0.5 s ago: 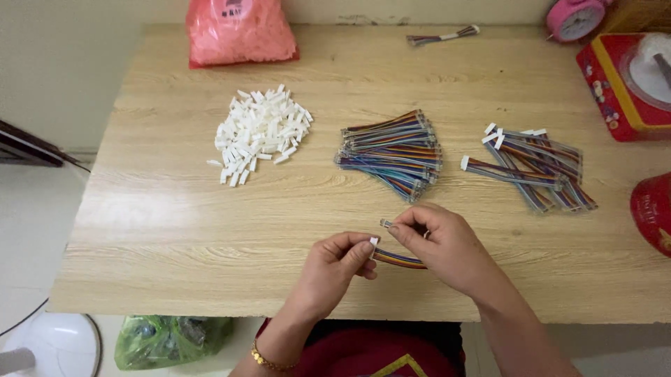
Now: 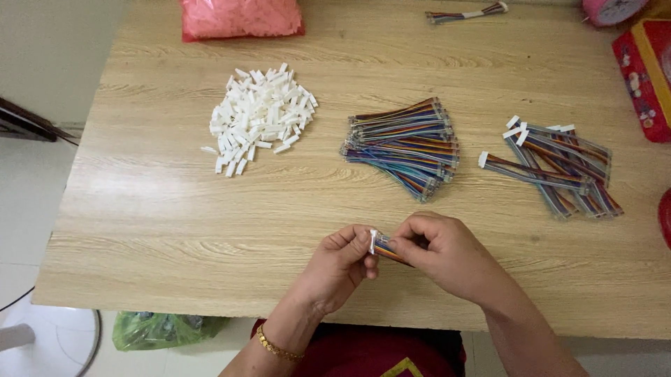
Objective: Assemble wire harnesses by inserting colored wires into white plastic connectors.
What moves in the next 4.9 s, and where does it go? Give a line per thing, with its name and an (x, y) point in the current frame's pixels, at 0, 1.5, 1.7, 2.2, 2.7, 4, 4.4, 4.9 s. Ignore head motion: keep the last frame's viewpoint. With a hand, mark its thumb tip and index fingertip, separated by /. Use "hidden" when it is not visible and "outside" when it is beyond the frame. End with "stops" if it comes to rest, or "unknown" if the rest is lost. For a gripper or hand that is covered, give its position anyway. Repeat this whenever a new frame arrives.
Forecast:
multicolored wire bundle: (394, 251) (397, 255) (399, 256) (397, 254) (398, 255) (404, 256) (407, 261) (430, 272)
left hand: (364, 232)/(376, 238) (379, 243)/(390, 244) (379, 242)/(389, 244) (375, 239)/(384, 244) (372, 237)/(382, 242) (371, 237)/(381, 241) (374, 240)/(384, 246) (379, 241)/(389, 246)

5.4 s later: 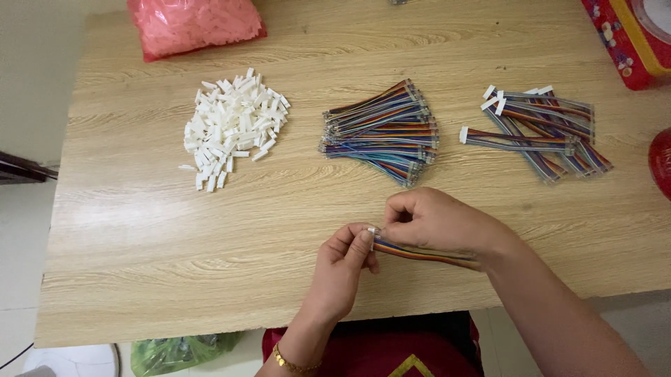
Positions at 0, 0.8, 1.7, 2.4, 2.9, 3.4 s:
white plastic connector: (371, 238) (358, 231) (361, 232) (365, 234) (371, 236) (381, 225)
multicolored wire bundle: (421, 253) (391, 233) (416, 229) (417, 231) (416, 234) (428, 221)
left hand: (367, 233)/(377, 236) (350, 223)/(362, 228) (352, 226)/(362, 231) (362, 232)/(372, 237) (367, 235)/(375, 241) (375, 222)/(383, 224)
right hand: (383, 235)/(391, 237) (383, 239)/(387, 224) (379, 236)/(383, 225) (381, 235)/(384, 232) (379, 239)/(388, 240) (393, 225)/(396, 224)

